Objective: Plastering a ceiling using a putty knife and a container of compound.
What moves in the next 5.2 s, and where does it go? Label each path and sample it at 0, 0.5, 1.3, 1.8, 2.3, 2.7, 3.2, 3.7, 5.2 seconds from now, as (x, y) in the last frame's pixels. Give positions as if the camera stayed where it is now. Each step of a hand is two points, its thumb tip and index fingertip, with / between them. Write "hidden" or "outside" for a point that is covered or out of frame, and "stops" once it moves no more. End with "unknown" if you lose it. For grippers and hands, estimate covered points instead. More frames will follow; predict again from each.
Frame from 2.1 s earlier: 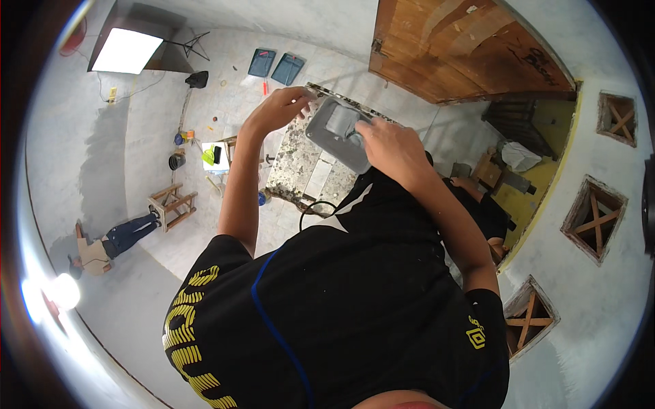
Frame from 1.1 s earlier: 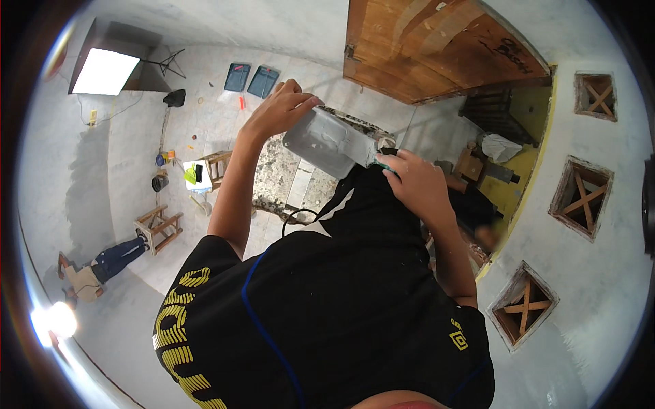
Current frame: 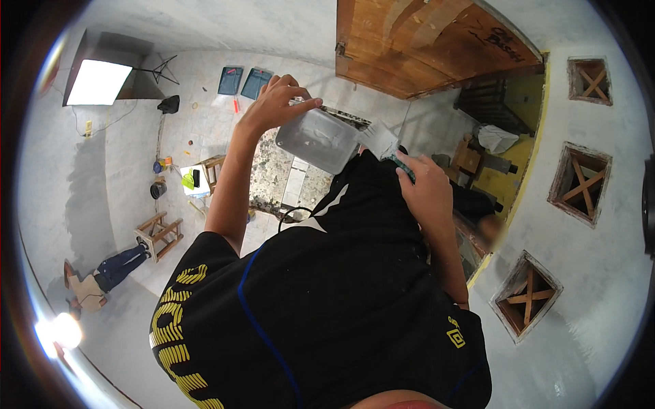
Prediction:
wide paintbrush with green handle: (389, 150) (393, 140) (387, 156) (440, 154) (476, 254) (483, 257) (499, 260) (489, 249) (496, 235)
left hand: (317, 104)/(306, 99) (317, 103)/(304, 99) (312, 98)/(304, 98) (351, 90)/(348, 79) (471, 249)/(470, 235) (483, 257)/(465, 256) (500, 263)/(487, 262) (489, 251)/(475, 249) (495, 234)/(481, 232)
right hand: (402, 169)/(402, 154) (416, 156)/(417, 146) (405, 163)/(403, 164) (448, 172)/(444, 172) (466, 255)/(460, 250) (476, 255)/(474, 249) (491, 252)/(487, 247) (483, 243)/(479, 237) (490, 227)/(485, 223)

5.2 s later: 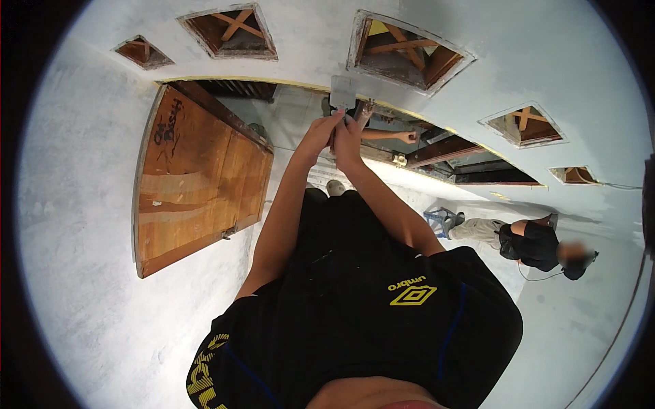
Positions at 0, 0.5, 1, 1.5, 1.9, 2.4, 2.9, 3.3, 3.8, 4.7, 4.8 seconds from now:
wide paintbrush with green handle: (343, 106) (337, 110) (348, 105) (362, 116) (380, 116) (388, 127) (399, 113) (400, 128) (409, 115) (418, 119) (421, 121)
left hand: (340, 112)/(342, 129) (336, 112)/(338, 130) (340, 110)/(342, 126) (351, 120)/(356, 138) (378, 116)/(377, 135) (385, 129)/(388, 145) (390, 113)/(394, 132) (394, 134)/(398, 150) (400, 117)/(406, 130) (407, 125)/(414, 137) (410, 130)/(415, 142)
right hand: (337, 115)/(332, 123) (335, 119)/(332, 127) (343, 113)/(340, 121) (358, 126)/(352, 134) (378, 122)/(373, 132) (385, 136)/(381, 144) (394, 120)/(388, 127) (396, 139)/(391, 146) (405, 123)/(399, 128) (415, 128)/(408, 135) (417, 132)/(409, 138)

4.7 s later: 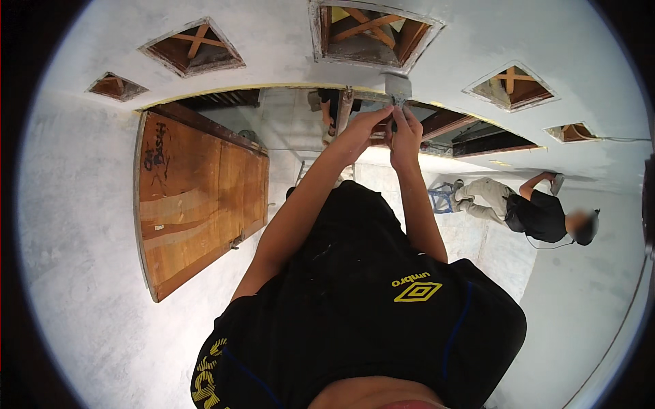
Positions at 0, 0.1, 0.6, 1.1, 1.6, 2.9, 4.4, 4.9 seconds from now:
wide paintbrush with green handle: (398, 98) (401, 100) (382, 116) (397, 102) (338, 109) (306, 87) hidden hidden
left hand: (387, 107)/(397, 117) (390, 111)/(399, 122) (383, 128)/(385, 140) (392, 123)/(393, 138) (339, 120)/(346, 132) (300, 100)/(310, 113) unknown
right hand: (397, 108)/(391, 117) (399, 112)/(392, 120) (385, 123)/(378, 125) (399, 114)/(392, 121) (340, 113)/(336, 119) (305, 94)/(302, 104) unknown

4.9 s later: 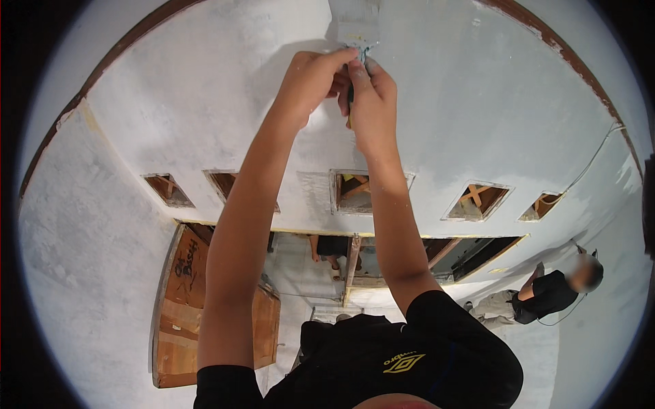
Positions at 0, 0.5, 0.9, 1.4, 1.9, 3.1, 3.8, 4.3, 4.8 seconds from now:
wide paintbrush with green handle: (358, 43) (346, 174) (349, 202) (358, 164) (343, 120) (237, 243) (289, 407) outside (290, 395)
left hand: (354, 52)/(354, 73) (343, 183)/(345, 200) (344, 210)/(348, 229) (378, 233)/(378, 229) (337, 199)/(348, 199) (331, 334)/(335, 332) outside outside outside
right hand: (357, 62)/(342, 73) (347, 189)/(336, 197) (347, 220)/(340, 223) (382, 159)/(384, 147) (354, 104)/(356, 107) (254, 251)/(254, 247) (288, 399)/(284, 396) (300, 402)/(296, 398) (291, 387)/(287, 383)

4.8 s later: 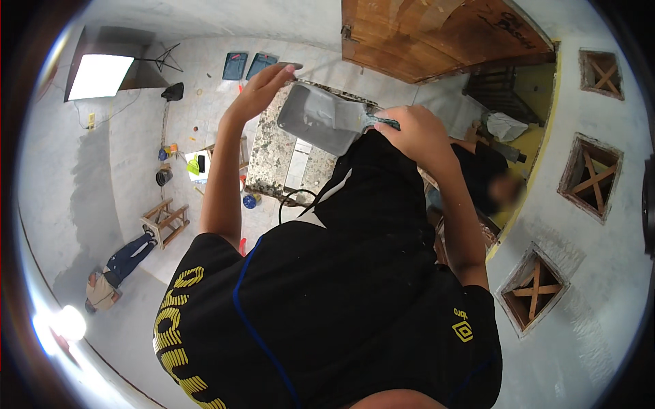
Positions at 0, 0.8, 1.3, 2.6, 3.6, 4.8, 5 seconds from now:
wide paintbrush with green handle: (362, 119) (388, 137) (363, 140) (545, 239) hidden (561, 300) (587, 370)
left hand: (291, 69)/(299, 69) (330, 63)/(338, 67) (325, 60)/(332, 64) (539, 208)/(511, 214) unknown
right hand: (379, 127)/(381, 119) (405, 148)/(411, 143) (393, 158)/(382, 145) (521, 249)/(530, 241) unknown

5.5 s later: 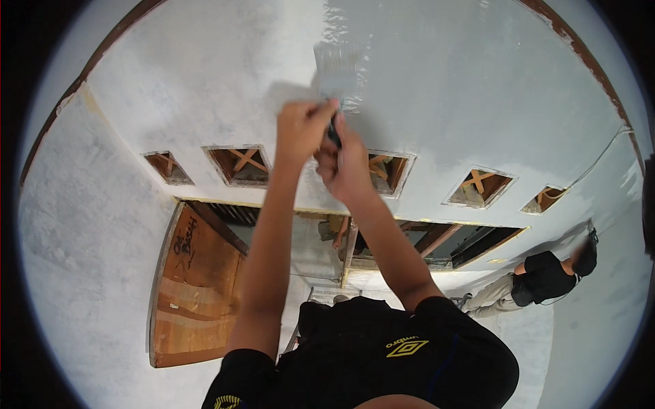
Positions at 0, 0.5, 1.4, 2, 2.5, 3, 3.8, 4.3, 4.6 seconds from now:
wide paintbrush with green handle: (336, 94) (343, 129) (339, 182) (346, 68) (341, 174) (340, 134) (344, 149) (347, 124) (341, 165)
left hand: (337, 101)/(324, 125) (341, 142)/(329, 167) (338, 185)/(330, 204) (351, 80)/(332, 104) (341, 180)/(330, 199) (341, 143)/(328, 160) (342, 157)/(336, 175) (346, 141)/(339, 162) (344, 171)/(337, 189)
right hand: (343, 115)/(332, 132) (349, 155)/(334, 169) (345, 197)/(337, 209) (354, 96)/(344, 116) (344, 190)/(336, 202) (346, 154)/(336, 170) (349, 168)/(341, 180) (356, 155)/(342, 173) (352, 182)/(342, 196)

